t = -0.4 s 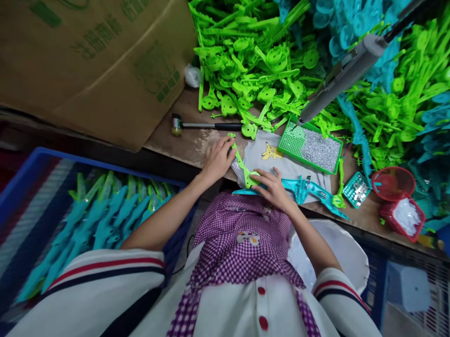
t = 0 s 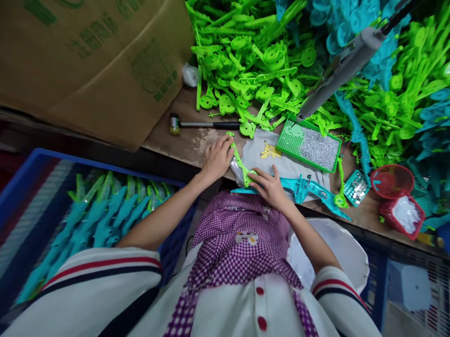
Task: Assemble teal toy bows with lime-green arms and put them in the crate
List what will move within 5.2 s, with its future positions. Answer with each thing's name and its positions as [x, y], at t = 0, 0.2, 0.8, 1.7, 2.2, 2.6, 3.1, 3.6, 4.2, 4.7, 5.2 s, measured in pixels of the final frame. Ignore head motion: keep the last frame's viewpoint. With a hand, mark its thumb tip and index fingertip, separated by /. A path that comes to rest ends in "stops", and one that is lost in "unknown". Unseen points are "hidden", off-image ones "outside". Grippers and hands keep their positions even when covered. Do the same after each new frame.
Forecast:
teal toy bow body: [299, 189] [299, 189] [300, 186] [300, 186] [300, 187] [301, 186] [302, 182] [302, 182] [303, 181] [300, 180] [299, 181]
lime-green bow arm piece: [240, 163] [239, 159] [239, 158] [240, 158] [241, 158] [240, 157] [240, 160] [240, 160] [246, 156] [246, 155] [240, 158]
left hand: [233, 150]/[234, 139] [235, 161]/[235, 147] [239, 169]/[241, 157] [247, 174]/[239, 173] [247, 174]/[239, 173] [249, 174]/[238, 174] [248, 177]/[240, 177] [249, 176]/[239, 177] [235, 166]/[232, 169] [235, 154]/[238, 147] [233, 153]/[233, 143]
right hand: [252, 185]/[247, 175] [253, 184]/[248, 174] [250, 184]/[246, 173] [254, 183]/[246, 172] [253, 183]/[247, 172] [253, 183]/[247, 172] [256, 186]/[250, 174] [258, 184]/[252, 172] [260, 184]/[255, 172] [260, 181]/[257, 170] [255, 186]/[249, 175]

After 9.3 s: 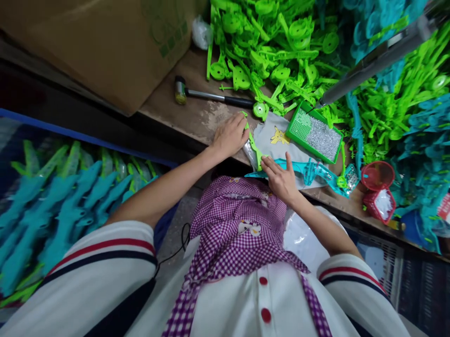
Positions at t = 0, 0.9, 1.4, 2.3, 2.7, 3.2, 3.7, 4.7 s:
lime-green bow arm piece: [253, 143] [254, 143] [253, 141] [256, 149] [256, 154] [250, 141] [260, 160] [255, 151]
left hand: [249, 130]/[251, 120] [249, 130]/[250, 122] [263, 163]/[255, 171] [249, 148]/[245, 148] [254, 147]/[254, 136] [252, 146]/[255, 137] [251, 146]/[251, 132] [248, 146]/[252, 131]
right hand: [270, 174]/[256, 164] [269, 171]/[261, 160] [269, 170]/[259, 161] [273, 177]/[265, 170] [273, 177]/[265, 170] [258, 167]/[249, 154] [254, 138]/[242, 124] [254, 136]/[246, 126]

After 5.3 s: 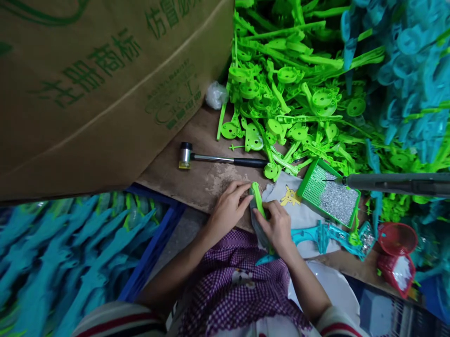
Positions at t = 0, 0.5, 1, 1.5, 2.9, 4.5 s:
lime-green bow arm piece: [259, 204] [259, 202] [267, 223] [266, 221] [268, 283] [195, 209]
left hand: [251, 195]/[254, 184] [252, 196]/[253, 181] [282, 248]/[287, 231] [277, 246]/[280, 228] [257, 254]/[271, 248] [187, 217]/[191, 212]
right hand: [256, 210]/[260, 208] [258, 210]/[261, 199] [278, 250]/[283, 225] [280, 248]/[281, 228] [283, 308]/[277, 299] [240, 266]/[238, 256]

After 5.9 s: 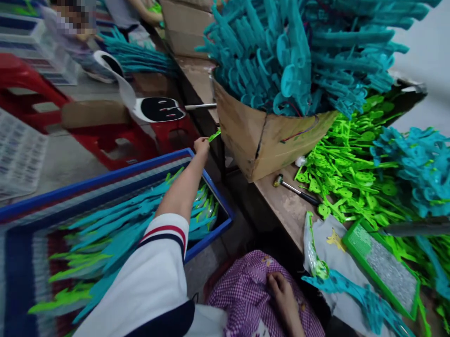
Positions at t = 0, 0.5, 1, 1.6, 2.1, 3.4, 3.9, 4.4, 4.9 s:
teal toy bow body: [369, 304] [369, 304] [369, 304] [376, 304] [387, 303] [395, 297] [391, 298] [387, 300] [383, 302]
lime-green bow arm piece: hidden hidden hidden hidden [304, 172] [329, 237] [317, 242] [315, 241] [315, 244]
right hand: [271, 276]/[267, 279] [281, 278]/[274, 277] [321, 269]/[310, 264] [340, 272]/[328, 267] [332, 273]/[322, 268] [325, 265]/[334, 244] [322, 279]/[324, 253] [322, 277]/[321, 253] [322, 278]/[322, 257]

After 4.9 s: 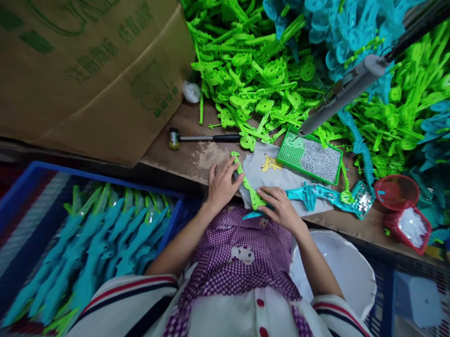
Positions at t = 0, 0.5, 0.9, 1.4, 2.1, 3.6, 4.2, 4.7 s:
grey electric screwdriver: [343, 94] [343, 94] [343, 94] [343, 94] hidden [353, 108] [246, 110] [226, 112]

